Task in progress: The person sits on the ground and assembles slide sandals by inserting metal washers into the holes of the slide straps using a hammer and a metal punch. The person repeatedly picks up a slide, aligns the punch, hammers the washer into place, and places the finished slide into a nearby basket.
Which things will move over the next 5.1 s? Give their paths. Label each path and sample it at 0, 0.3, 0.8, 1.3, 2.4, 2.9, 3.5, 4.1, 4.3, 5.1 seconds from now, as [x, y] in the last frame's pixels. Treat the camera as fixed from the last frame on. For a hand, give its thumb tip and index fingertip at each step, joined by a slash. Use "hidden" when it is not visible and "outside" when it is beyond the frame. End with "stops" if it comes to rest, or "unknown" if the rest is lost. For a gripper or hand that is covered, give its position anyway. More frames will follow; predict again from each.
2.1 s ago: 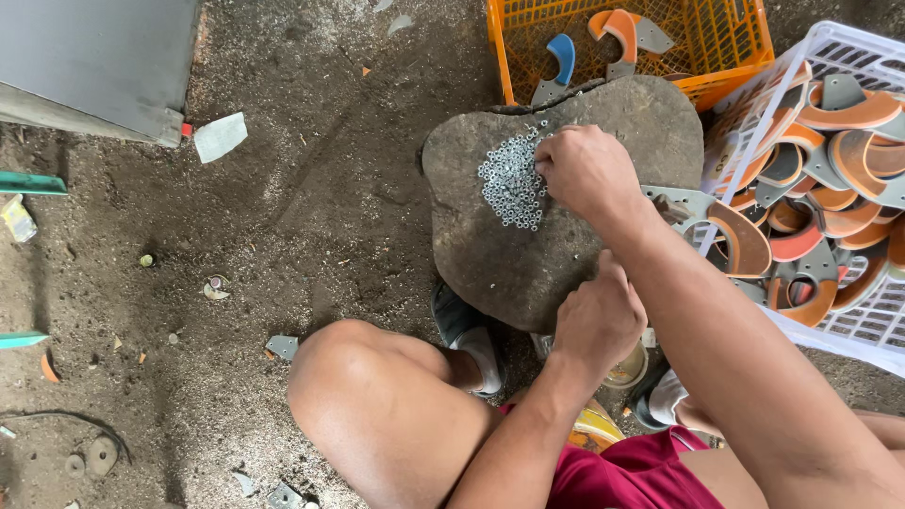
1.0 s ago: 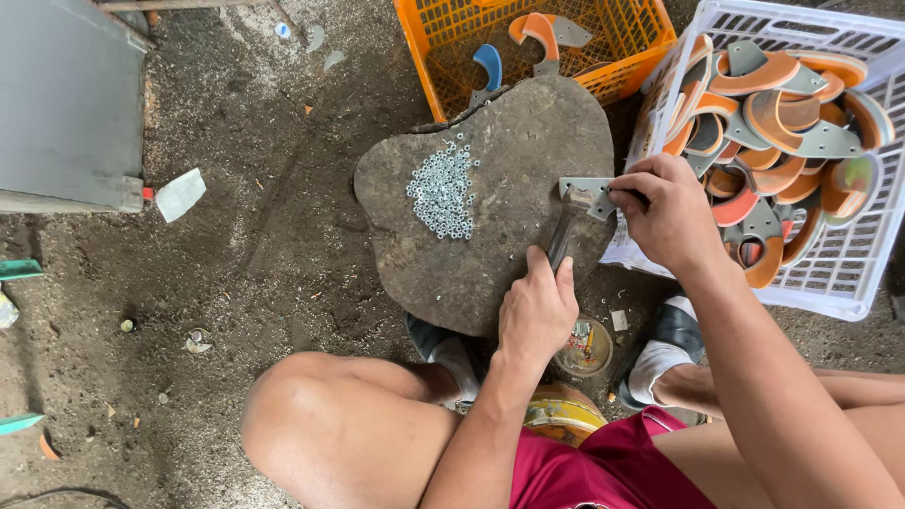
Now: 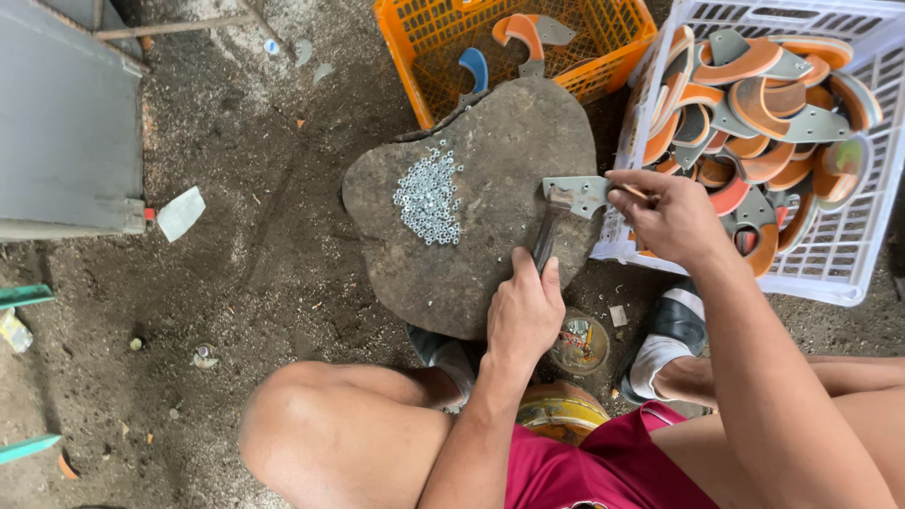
metal hammer: [549, 229] [585, 213] [594, 208] [551, 222] [548, 223] [545, 225] [552, 223] [550, 223] [584, 258] [565, 232]
curved orange piece with gray metal plate: [597, 195] [608, 195] [618, 194] [603, 200] [596, 196] [597, 194] [597, 201] [599, 195] [592, 193] [557, 200]
left hand: [552, 261]/[528, 259] [583, 262]/[564, 252] [596, 257]/[572, 248] [557, 249]/[528, 250] [554, 253]/[524, 252] [553, 253]/[526, 255] [559, 253]/[534, 259] [562, 259]/[544, 257] [585, 293]/[565, 278] [568, 266]/[538, 266]
right hand: [613, 203]/[610, 181] [617, 201]/[617, 182] [623, 202]/[622, 177] [616, 198]/[616, 175] [606, 214]/[600, 203] [593, 220]/[588, 208] [608, 214]/[612, 181] [613, 211]/[617, 179] [613, 214]/[616, 181] [500, 153]/[491, 140]

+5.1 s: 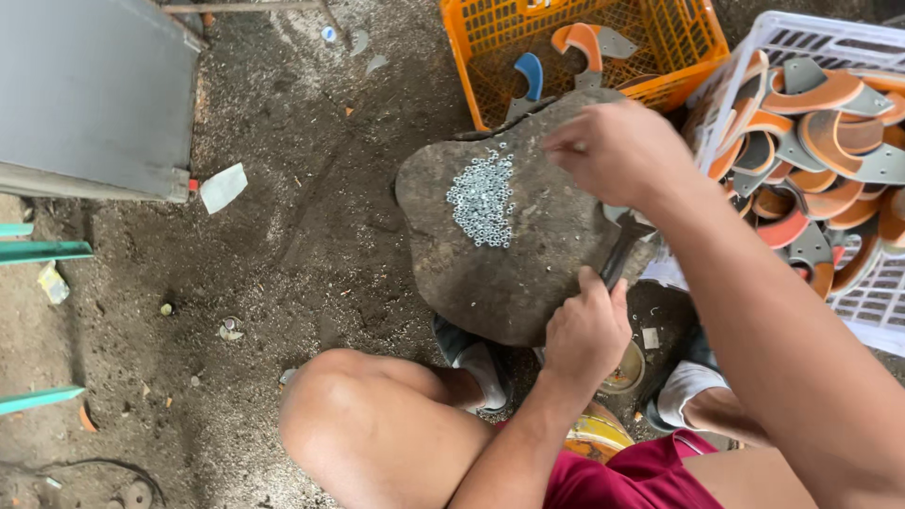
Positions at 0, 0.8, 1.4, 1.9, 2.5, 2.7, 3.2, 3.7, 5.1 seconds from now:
metal hammer: [621, 249] [623, 249] [620, 252] [617, 255] [605, 240] [614, 228] [602, 260] [569, 264] [587, 268]
curved orange piece with gray metal plate: [617, 215] [674, 227] [675, 232] [655, 219] [649, 230] [648, 227] [640, 227] [676, 170] [579, 67]
left hand: [622, 283]/[588, 280] [618, 285]/[593, 292] [619, 287]/[590, 290] [617, 289]/[584, 286] [609, 262]/[584, 262] [617, 284]/[597, 280] [625, 296]/[612, 292] [583, 291]/[574, 296] [593, 295]/[571, 294]
right hand: [565, 162]/[556, 148] [627, 200]/[621, 189] [616, 204]/[618, 193] [649, 223]/[654, 224] [655, 229]/[665, 226] [659, 225]/[665, 223] [654, 232]/[662, 227] [696, 159]/[687, 170] [774, 279]/[776, 276]

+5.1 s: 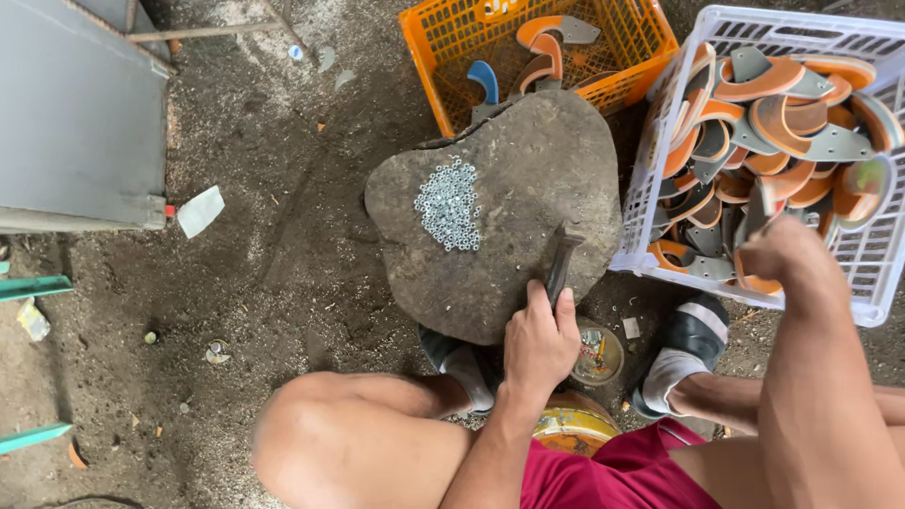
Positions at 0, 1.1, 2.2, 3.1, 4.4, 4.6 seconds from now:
curved orange piece with gray metal plate: [758, 226] [636, 244] [596, 230] [614, 234] [609, 229] [604, 234]
left hand: [567, 291]/[548, 291] [570, 303]/[554, 280] [566, 290]/[548, 293] [574, 291]/[554, 296] [570, 284]/[541, 279] [573, 284]/[540, 272]
right hand: [749, 257]/[751, 254] [497, 237]/[490, 227] [603, 230]/[602, 218] [621, 240]/[624, 217] [621, 235]/[623, 210] [613, 215]/[619, 192]

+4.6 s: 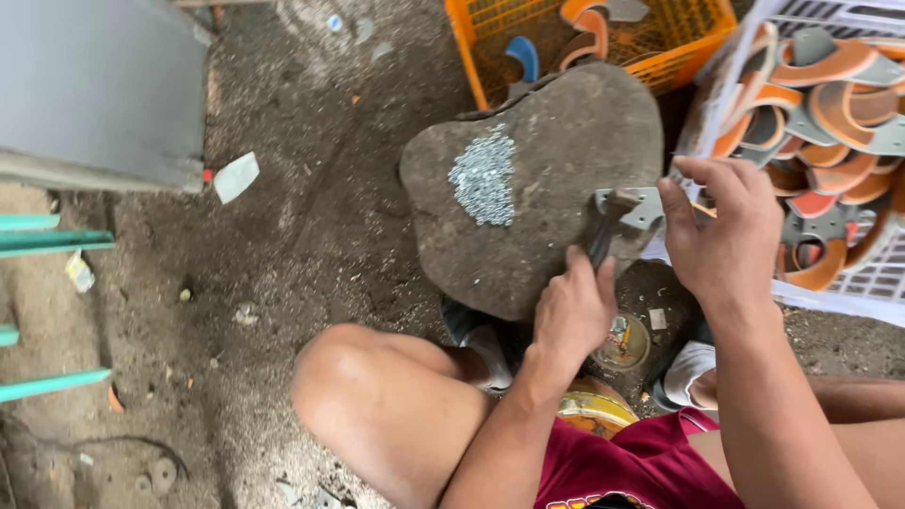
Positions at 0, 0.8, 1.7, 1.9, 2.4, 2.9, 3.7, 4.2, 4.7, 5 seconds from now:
metal hammer: [605, 232] hidden [602, 232] [603, 232] [613, 234] [634, 235] [634, 244] [597, 221] [615, 231] [637, 203]
curved orange piece with gray metal plate: [651, 206] [692, 226] [650, 208] [652, 209] [661, 209] [672, 203] [669, 201] [669, 188] [650, 186] [650, 186]
left hand: [608, 261]/[573, 248] [599, 276]/[582, 266] [605, 264]/[575, 261] [606, 264]/[578, 262] [615, 270]/[592, 272] [630, 275]/[606, 276] [630, 273]/[604, 276] [599, 252]/[583, 257] [615, 262]/[586, 262] [631, 277]/[597, 255]
right hand: [661, 189]/[671, 165] [573, 217]/[571, 202] [651, 236]/[640, 222] [652, 234]/[642, 216] [671, 224]/[673, 194] [680, 220]/[680, 189] [679, 218]/[677, 188] [684, 198]/[678, 171] [663, 157]/[659, 125] [510, 178]/[506, 176]

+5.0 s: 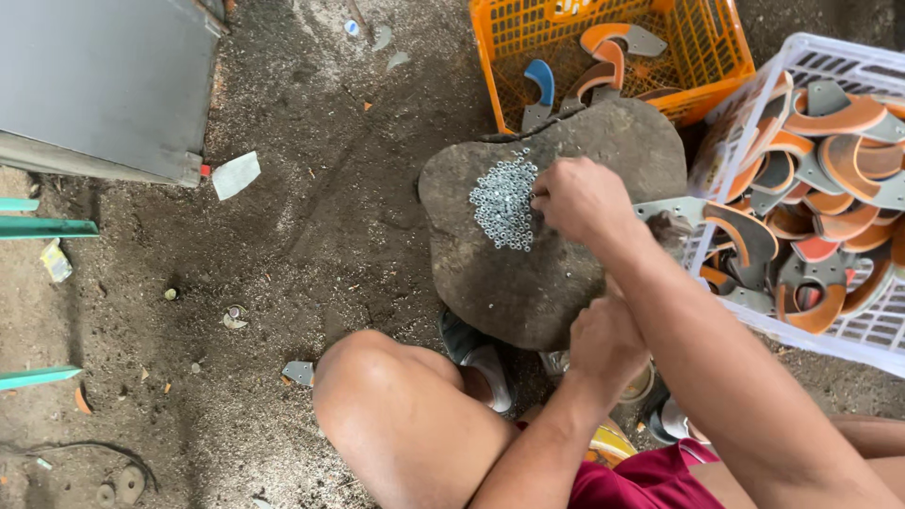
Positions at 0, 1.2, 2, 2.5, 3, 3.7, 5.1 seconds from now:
metal hammer: [667, 229] [644, 254] [650, 263] [646, 235] [642, 230] [604, 266] [615, 265]
curved orange piece with gray metal plate: [715, 219] [710, 229] [697, 232] [704, 231] [697, 229] [714, 199] [601, 70]
left hand: [659, 303]/[622, 278] [640, 289]/[615, 296] [650, 293]/[621, 293] [648, 262]/[616, 253] [650, 265]/[625, 265] [616, 293]/[596, 303] [618, 293]/[599, 299]
right hand: [540, 195]/[535, 192] [638, 217]/[638, 204] [682, 234]/[697, 234] [691, 228]/[708, 234] [698, 226]/[710, 238] [729, 194]/[721, 198] [794, 221]/[780, 209]

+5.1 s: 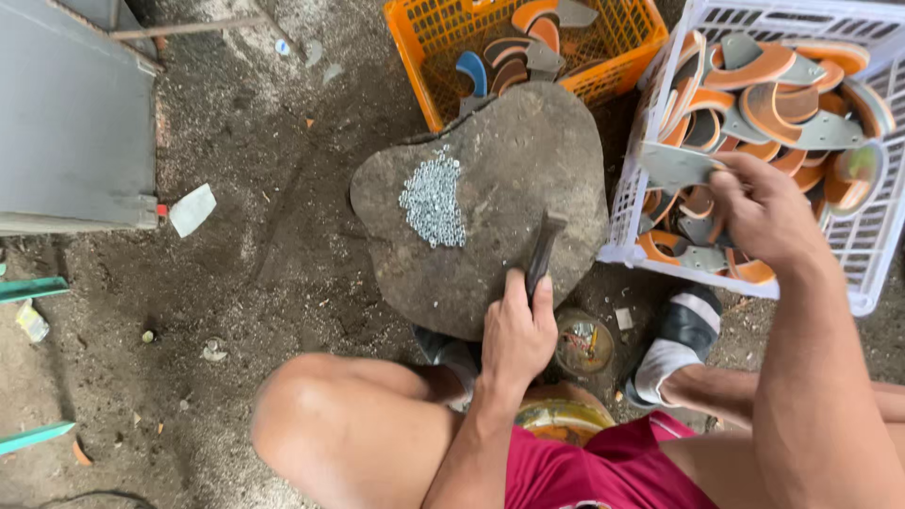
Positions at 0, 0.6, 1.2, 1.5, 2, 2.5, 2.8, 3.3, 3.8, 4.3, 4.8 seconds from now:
metal hammer: [543, 252] [549, 243] [502, 240] [522, 244] [523, 248] [526, 246] [525, 246] [550, 246] [556, 242] [566, 225] hidden
curved orange and black piece with gray metal plate: [700, 170] [590, 217] [627, 233] [633, 232] [629, 214] [602, 232] [657, 155] [612, 219] [560, 248] stops
left hand: [547, 279]/[534, 287] [551, 273]/[531, 271] [515, 273]/[516, 280] [532, 277]/[529, 288] [533, 281]/[530, 291] [535, 275]/[530, 288] [535, 280]/[529, 289] [555, 276]/[542, 275] [561, 278]/[534, 276] [585, 306]/[570, 295] [559, 280]/[542, 271]
right hand: [718, 181]/[706, 170] [608, 206]/[612, 183] [645, 216]/[630, 203] [649, 215]/[633, 203] [649, 198]/[639, 178] [627, 226]/[637, 208] [663, 165]/[688, 154] [613, 222]/[627, 200] [574, 191]/[581, 174] [462, 206]/[466, 207] [490, 215]/[491, 206]

